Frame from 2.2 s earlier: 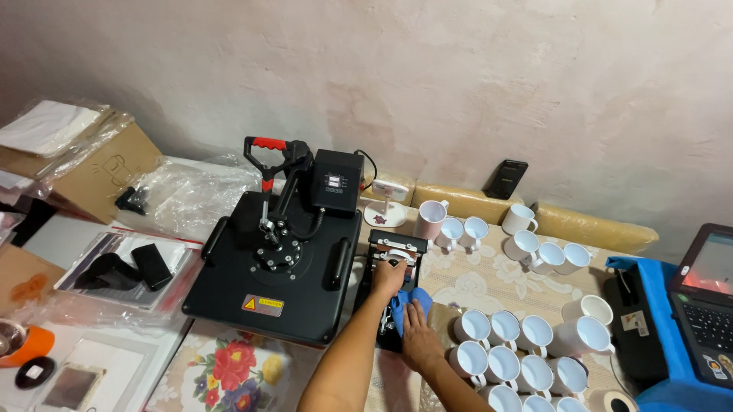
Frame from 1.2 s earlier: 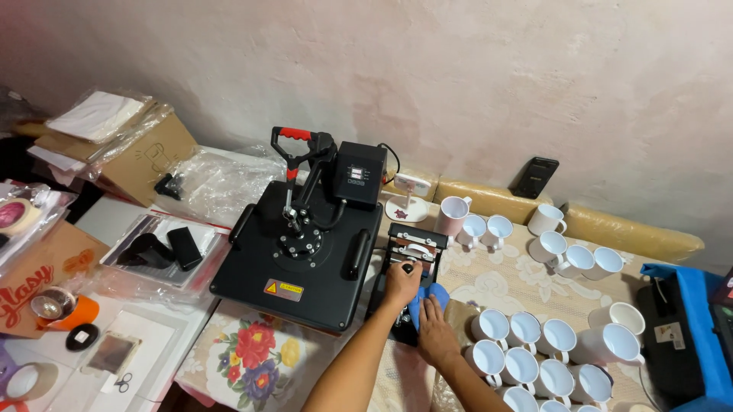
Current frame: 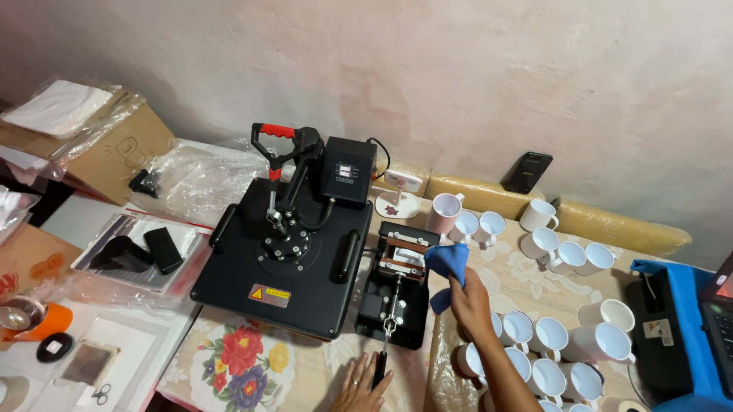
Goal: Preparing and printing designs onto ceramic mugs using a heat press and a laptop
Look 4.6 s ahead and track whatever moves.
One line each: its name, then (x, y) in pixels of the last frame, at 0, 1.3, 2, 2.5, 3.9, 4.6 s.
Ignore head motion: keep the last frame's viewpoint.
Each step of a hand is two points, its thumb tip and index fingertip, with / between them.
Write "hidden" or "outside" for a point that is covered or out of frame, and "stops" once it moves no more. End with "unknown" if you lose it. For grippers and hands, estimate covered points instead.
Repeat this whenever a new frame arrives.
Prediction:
small blue cloth: (447, 268) (469, 271) (486, 339) (507, 367) outside outside
white ceramic mug: (407, 257) (446, 273) (470, 336) (498, 371) outside outside
brown wrapping sheet with white paper: hidden (436, 276) (436, 333) (466, 316) outside outside
left hand: (383, 401)/(395, 368) (390, 391)/(388, 373) (428, 314)/(432, 314) (431, 337)/(449, 339) outside outside
right hand: (454, 275)/(451, 267) (475, 285)/(472, 280) (502, 354)/(499, 339) (526, 387)/(526, 375) outside outside

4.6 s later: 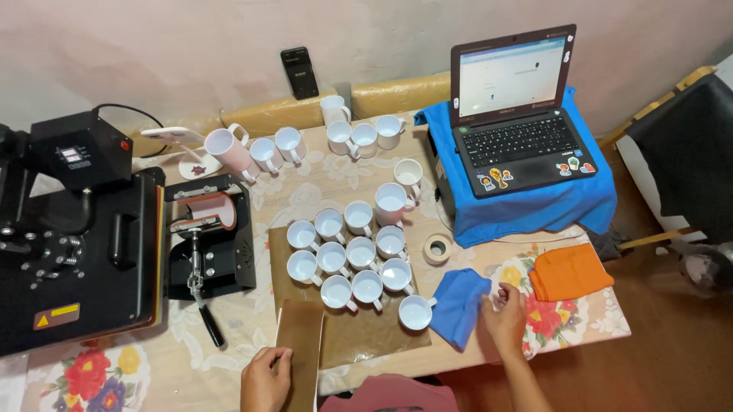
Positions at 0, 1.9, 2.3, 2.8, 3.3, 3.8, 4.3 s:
brown wrapping sheet with white paper: (300, 349) (486, 268) (493, 264) (471, 276) stops
left hand: (287, 353)/(289, 355) (441, 322)/(422, 306) (489, 277)/(482, 265) (471, 287)/(460, 277) (470, 288)/(459, 278) stops
right hand: (481, 298)/(496, 285) (510, 252)/(517, 259) (516, 244)/(508, 241) (530, 188)/(529, 167) stops

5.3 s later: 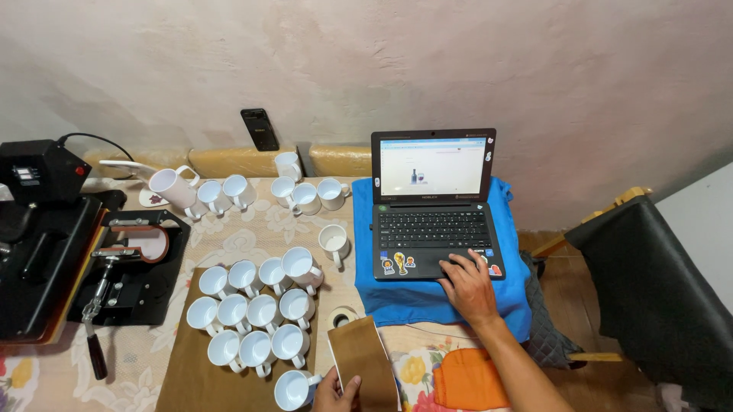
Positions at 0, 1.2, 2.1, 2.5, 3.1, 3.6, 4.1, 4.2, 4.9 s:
brown wrapping sheet with white paper: (363, 364) (363, 366) (363, 365) (363, 365) (363, 364) (363, 364) (362, 364) (363, 364) (320, 336)
left hand: (357, 376)/(353, 362) (358, 377)/(354, 360) (358, 378)/(354, 361) (358, 377)/(354, 360) (357, 377)/(354, 361) (358, 376)/(353, 359) (358, 376)/(353, 360) (357, 376)/(353, 359) (313, 353)/(298, 372)
right hand: (439, 276)/(441, 263) (439, 276)/(439, 260) (440, 277)/(439, 261) (440, 276)/(440, 263) (440, 276)/(442, 265) (439, 276)/(442, 265) (438, 276)/(443, 265) (434, 279)/(443, 266) (383, 403)/(388, 372)

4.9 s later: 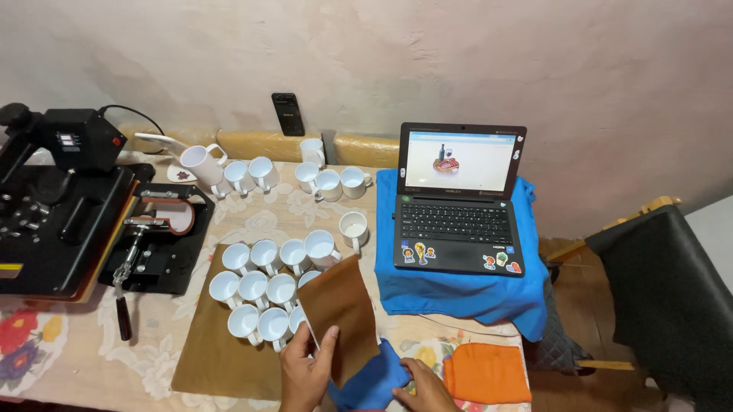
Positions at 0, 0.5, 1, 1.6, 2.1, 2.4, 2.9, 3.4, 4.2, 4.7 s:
small blue cloth: (372, 380) (375, 376) (393, 380) (398, 372) (398, 372) (398, 372) (398, 372) (398, 372) (391, 386) (403, 364)
white ceramic mug: (308, 367) (308, 367) (308, 367) (310, 369) (312, 372) (315, 378) (310, 382) (302, 365) stops
brown wrapping sheet with white paper: (340, 317) (301, 325) (227, 310) (216, 321) (230, 331) (244, 333) (230, 328) (222, 330) (198, 314) (196, 303)
left hand: (333, 332)/(317, 349) (291, 337)/(286, 339) (220, 319)/(223, 306) (209, 328)/(213, 315) (225, 337)/(224, 323) (237, 341)/(235, 326) (225, 338)/(223, 324) (218, 338)/(218, 331) (194, 324)/(190, 311) (190, 313)/(186, 300)
right hand: (392, 390)/(398, 361) (407, 377)/(405, 370) (433, 374)/(436, 368) (353, 362)/(348, 354) (346, 354)/(340, 338) (346, 367)/(339, 356) (344, 368)/(334, 364) (329, 368)/(331, 364) (373, 376)/(380, 366) (399, 342)/(407, 340)

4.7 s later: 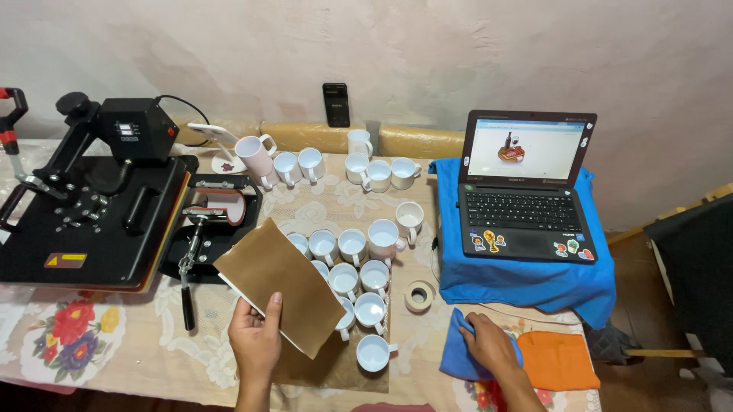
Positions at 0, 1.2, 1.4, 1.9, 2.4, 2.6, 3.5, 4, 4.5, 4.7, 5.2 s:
brown wrapping sheet with white paper: (279, 287) (207, 276) (214, 270) (228, 288) (217, 279) (218, 231) (257, 237) (262, 251) (261, 256) (261, 258) (266, 265)
white ceramic mug: (310, 161) (310, 161) (310, 161) (318, 166) (297, 186) (262, 240) (254, 252) (245, 252) (247, 255) (248, 259) (254, 265)
left hand: (276, 296)/(268, 285) (201, 283)/(202, 272) (211, 282)/(209, 271) (232, 287)/(223, 279) (212, 289)/(209, 280) (209, 253)/(208, 255) (215, 239)/(257, 231) (251, 259)/(269, 235) (258, 263)/(283, 247) (257, 267)/(287, 252) (262, 275)/(288, 256)
right hand: (460, 328)/(466, 326) (350, 242)/(356, 236) (328, 218)/(336, 210) (317, 188)/(327, 184) (311, 202)/(321, 202) (302, 243)/(301, 237) (289, 262)/(300, 259) (275, 261)/(286, 261) (268, 273)/(283, 261) (266, 274)/(283, 263) (266, 284)/(292, 256)

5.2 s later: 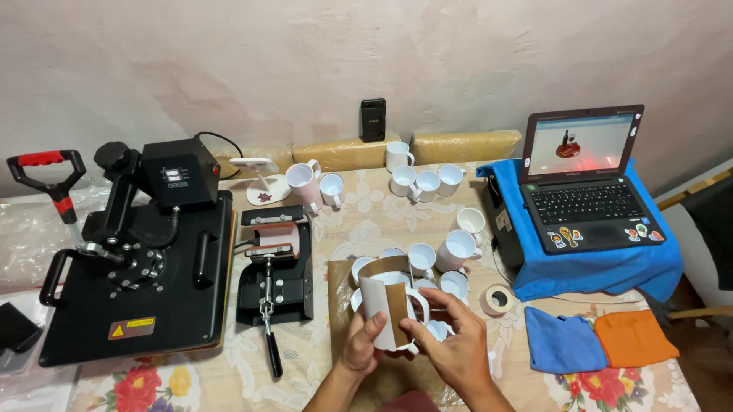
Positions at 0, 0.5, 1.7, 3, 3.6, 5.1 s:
brown wrapping sheet with white paper: (386, 302) (388, 302) (378, 301) (391, 313) (399, 323) (402, 306)
left hand: (384, 314)/(390, 287) (391, 321)/(396, 287) (401, 336)/(403, 290) (394, 336)/(411, 302) (397, 339)/(422, 305) (423, 325)/(417, 301)
right hand: (403, 324)/(421, 291) (410, 321)/(420, 292) (406, 322)/(416, 311) (419, 330)/(430, 320) (428, 322)/(442, 316) (428, 314)/(441, 310)

